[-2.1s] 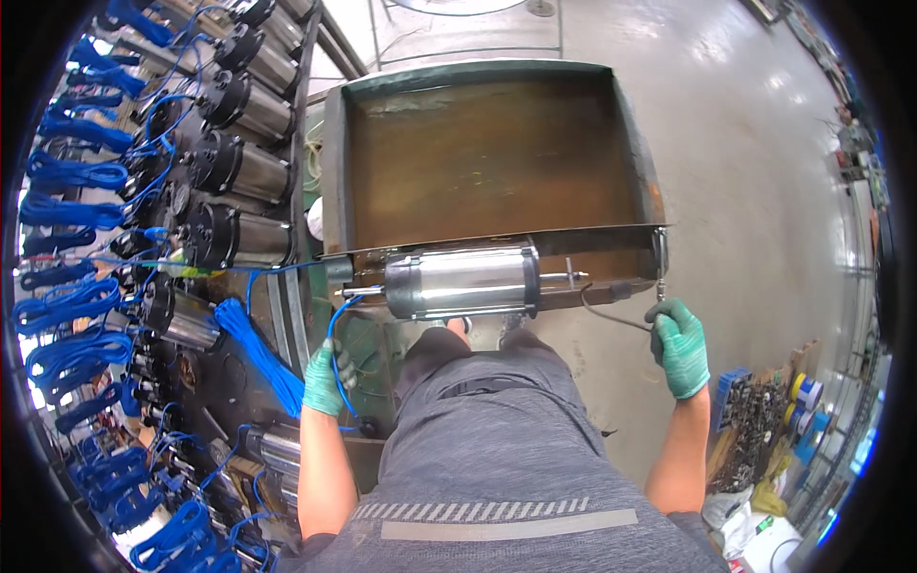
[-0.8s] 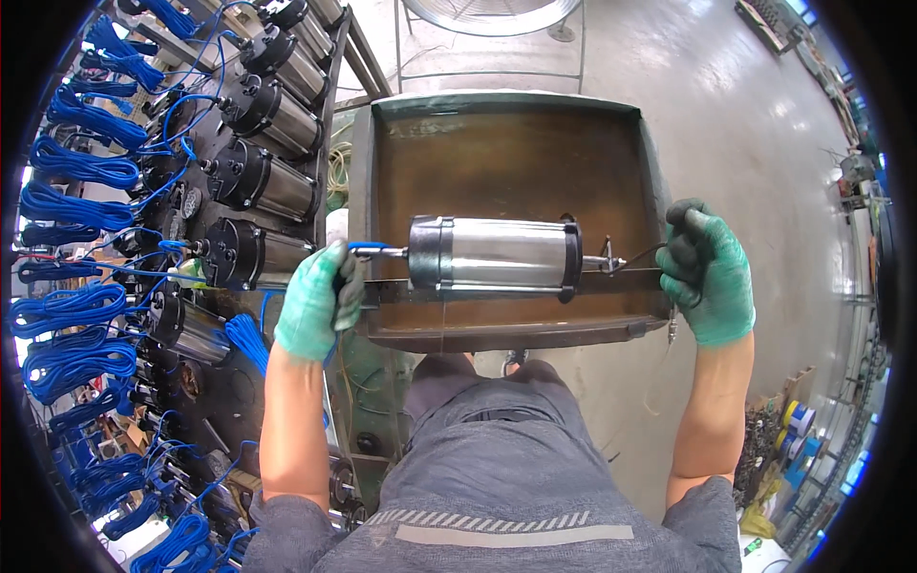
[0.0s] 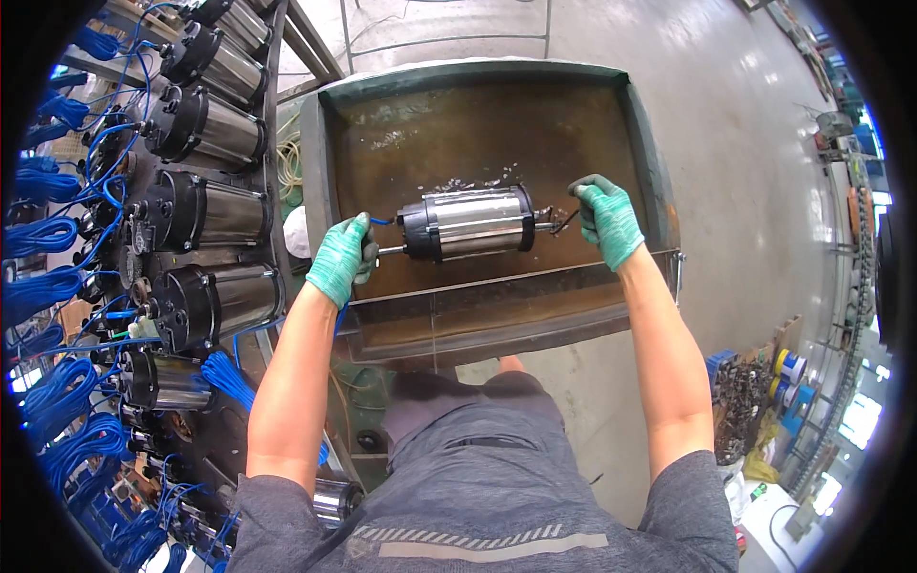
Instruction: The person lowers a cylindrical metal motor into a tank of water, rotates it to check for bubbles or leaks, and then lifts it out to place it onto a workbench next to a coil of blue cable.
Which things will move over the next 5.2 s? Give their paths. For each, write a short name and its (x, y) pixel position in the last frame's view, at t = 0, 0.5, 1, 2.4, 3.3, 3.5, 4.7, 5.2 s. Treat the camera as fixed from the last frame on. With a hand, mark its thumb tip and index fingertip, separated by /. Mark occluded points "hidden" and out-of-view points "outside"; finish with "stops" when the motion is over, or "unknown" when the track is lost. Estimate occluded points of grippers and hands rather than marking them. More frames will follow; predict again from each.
left hand: (367, 212)/(370, 232) (374, 230)/(375, 243) (375, 243)/(362, 252) stops
right hand: (580, 187)/(574, 191) (578, 202)/(581, 210) stops

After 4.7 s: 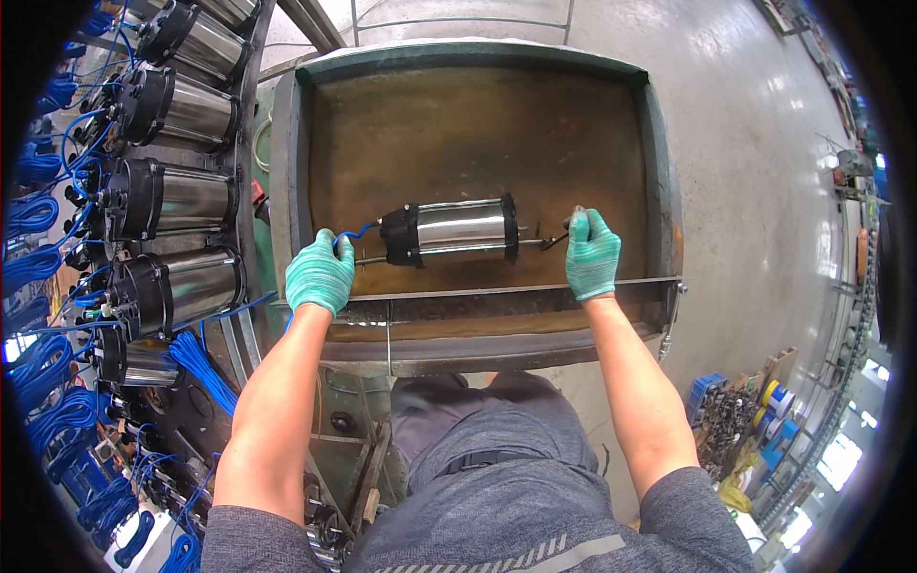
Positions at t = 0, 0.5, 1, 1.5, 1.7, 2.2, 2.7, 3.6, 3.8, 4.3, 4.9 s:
cylindrical steel motor with black end caps and blue cable: (450, 231) (450, 231) (450, 231) (451, 232) (450, 231) (449, 231) (441, 234) (418, 386) (425, 379) (436, 366) (433, 341)
bent metal hook: (555, 241) (554, 241) (554, 239) (557, 240) (556, 240) (559, 240) (564, 240) (598, 395) (582, 378) (575, 376) (592, 347)
long metal rod with end fitting: (532, 241) (531, 241) (531, 241) (531, 240) (531, 240) (533, 241) (536, 239) (553, 396) (546, 377) (553, 364) (551, 339)
right hand: (577, 208)/(574, 225) (576, 210)/(572, 224) (576, 208)/(572, 222) (580, 208)/(574, 222) (579, 207)/(574, 220) (583, 205)/(580, 220) (597, 188)/(577, 217) (680, 335)/(648, 365) (648, 319)/(626, 345) (609, 332)/(591, 356) (646, 314)/(633, 325)

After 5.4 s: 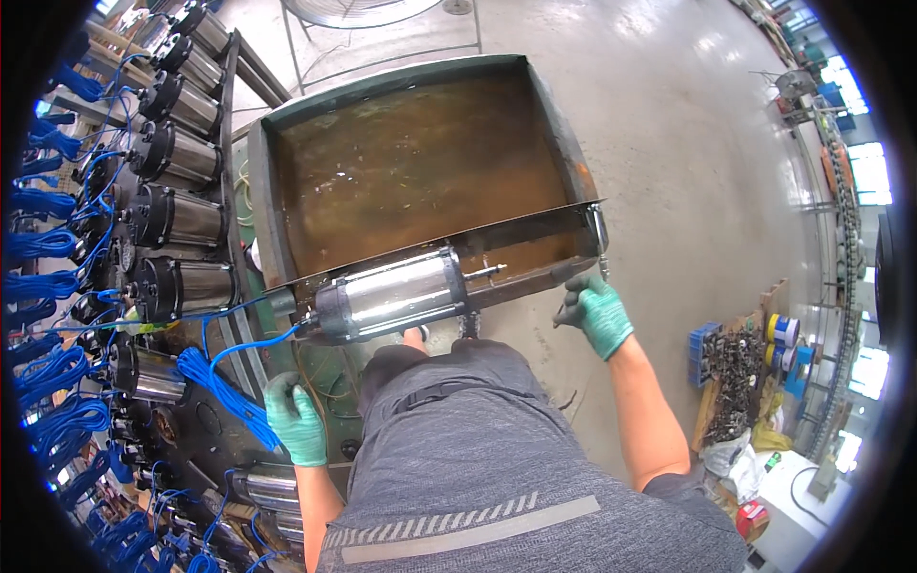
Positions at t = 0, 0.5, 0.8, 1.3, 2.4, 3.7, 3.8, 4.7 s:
left hand: (298, 386)/(292, 374) (307, 367)/(300, 356) (321, 350)/(293, 327) (317, 323)/(315, 306) (333, 349)/(312, 321) (318, 319)/(323, 328) (313, 317)/(325, 328) (315, 319)/(317, 318)
right hand: (575, 292)/(565, 288) (568, 279)/(574, 276) (561, 268)/(568, 263) (499, 277)/(497, 253) (500, 291)/(500, 282) (508, 270)/(509, 290) (508, 270)/(504, 281) (508, 268)/(516, 285)

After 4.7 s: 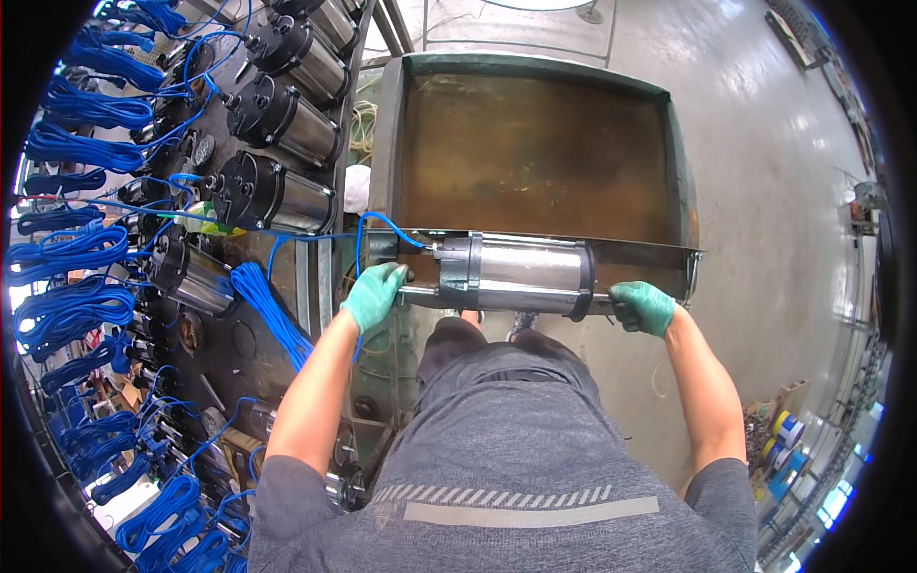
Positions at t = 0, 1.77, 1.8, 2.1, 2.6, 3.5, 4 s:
cylindrical steel motor with black end caps and blue cable: (514, 275) (511, 274) (511, 274) (506, 272) (496, 268) (491, 267) (516, 274)
long metal rod with end fitting: (602, 297) (597, 297) (596, 299) (584, 296) (570, 291) (656, 282) hidden
left hand: (410, 273)/(409, 272) (358, 238)/(371, 260) (356, 240)/(370, 261) (422, 281)/(422, 273) (430, 292)/(415, 273) (426, 292)/(405, 271) (366, 308)/(348, 293)
right hand: (614, 285)/(615, 302) (609, 305)/(613, 311) (608, 308)/(612, 311) (603, 306)/(611, 302) (608, 283)/(594, 285) (664, 298)/(657, 302) (685, 301)/(689, 304)

